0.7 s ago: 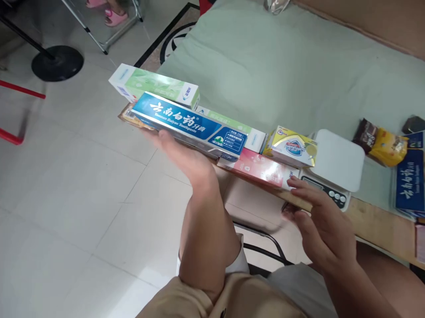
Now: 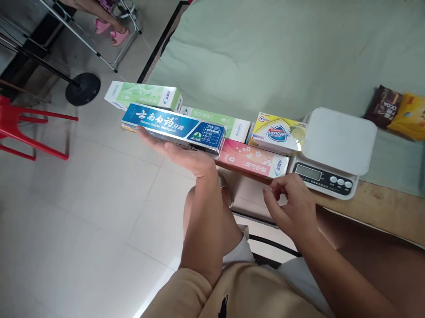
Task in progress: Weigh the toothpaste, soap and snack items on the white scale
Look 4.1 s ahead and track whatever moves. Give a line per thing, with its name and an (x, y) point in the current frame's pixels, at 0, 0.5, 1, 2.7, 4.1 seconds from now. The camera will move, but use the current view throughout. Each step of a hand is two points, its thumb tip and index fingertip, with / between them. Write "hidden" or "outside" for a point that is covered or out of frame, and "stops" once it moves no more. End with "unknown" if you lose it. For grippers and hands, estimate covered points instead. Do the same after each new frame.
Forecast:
blue Yunnan Baiyao toothpaste box: (174, 127) (173, 126) (171, 125) (236, 123) (236, 123)
blue Yunnan Baiyao toothpaste box: (340, 165) (340, 165) (340, 165) (340, 165) outside
left hand: (161, 141)/(127, 124) (156, 143)/(118, 123) (185, 139)/(144, 121) outside outside
right hand: (269, 187)/(271, 193) (277, 191)/(280, 197) unknown

